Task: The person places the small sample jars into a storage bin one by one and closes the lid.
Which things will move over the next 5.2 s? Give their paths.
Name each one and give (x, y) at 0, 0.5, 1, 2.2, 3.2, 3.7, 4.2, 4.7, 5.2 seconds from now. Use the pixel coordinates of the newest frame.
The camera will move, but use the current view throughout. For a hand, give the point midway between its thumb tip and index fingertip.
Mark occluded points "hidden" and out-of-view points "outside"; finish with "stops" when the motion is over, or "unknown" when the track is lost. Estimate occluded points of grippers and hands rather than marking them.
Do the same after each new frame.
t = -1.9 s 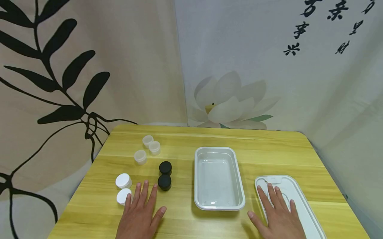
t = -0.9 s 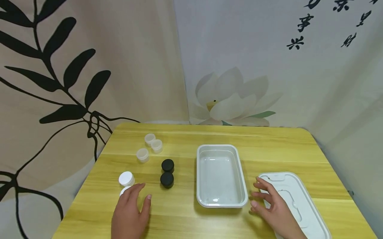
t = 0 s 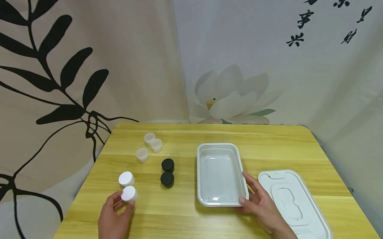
small white jar: (129, 195) (130, 193) (131, 194) (204, 155) (226, 162) stops
left hand: (124, 197) (126, 193) (127, 193) (199, 155) (221, 162) (220, 163) (218, 157) (192, 144) (152, 156)

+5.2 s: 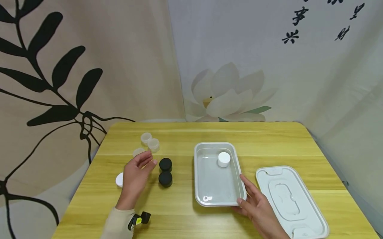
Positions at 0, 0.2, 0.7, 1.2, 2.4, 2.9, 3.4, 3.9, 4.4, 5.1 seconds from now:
small white jar: (120, 180) (121, 180) (124, 181) (125, 179) (158, 162) (197, 157) (214, 158) (221, 164) (223, 169) (223, 170)
left hand: (150, 156) (130, 166) (117, 178) (120, 180) (154, 161) (193, 157) (210, 157) (217, 164) (219, 169) (218, 172)

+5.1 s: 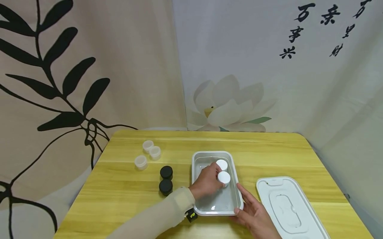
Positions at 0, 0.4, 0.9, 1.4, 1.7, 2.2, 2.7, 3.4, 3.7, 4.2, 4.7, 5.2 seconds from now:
small black jar: (166, 187) (166, 187) (166, 187) (166, 187) (166, 187) (166, 187) (166, 187) (167, 187) (168, 188) (176, 178) (204, 175) (222, 184)
left hand: (219, 180) (218, 178) (218, 169) (215, 165) (198, 161) (159, 171) (159, 183) (163, 186) (164, 186) (172, 178) (199, 173) (217, 183)

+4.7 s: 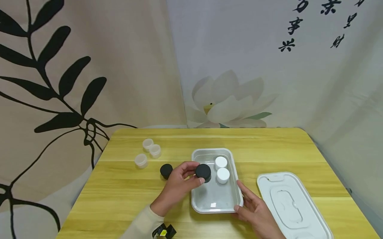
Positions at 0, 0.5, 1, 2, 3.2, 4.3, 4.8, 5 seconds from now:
small black jar: (203, 173) (221, 182) (225, 190) stops
small black jar: (166, 171) (166, 171) (166, 171) (166, 171) (166, 171) (166, 171) (170, 165) (176, 164)
left hand: (198, 171) (216, 180) (221, 190) (221, 190) (186, 162) (163, 168) (167, 163) (172, 162)

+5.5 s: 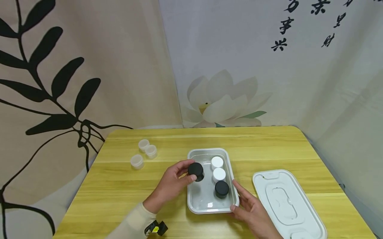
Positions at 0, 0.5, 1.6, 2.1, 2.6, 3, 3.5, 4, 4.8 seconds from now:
small black jar: (196, 171) (217, 190) (228, 198) (225, 200) stops
left hand: (192, 168) (213, 187) (226, 198) (222, 199) (221, 199) (217, 190) (186, 168) (139, 155) (131, 161)

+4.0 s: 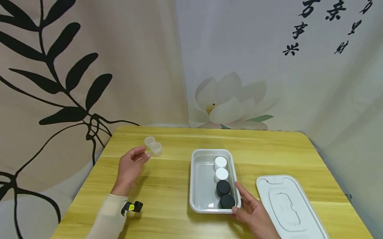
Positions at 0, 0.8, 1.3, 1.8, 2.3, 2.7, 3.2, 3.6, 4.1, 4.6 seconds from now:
small translucent jar: (143, 157) (142, 157) (143, 157) (145, 153) (174, 146) (198, 151) (207, 154) (209, 159) (211, 161) (213, 162)
left hand: (145, 151) (137, 157) (138, 156) (140, 151) (169, 145) (192, 150) (201, 151) (205, 156) (205, 161) (204, 165)

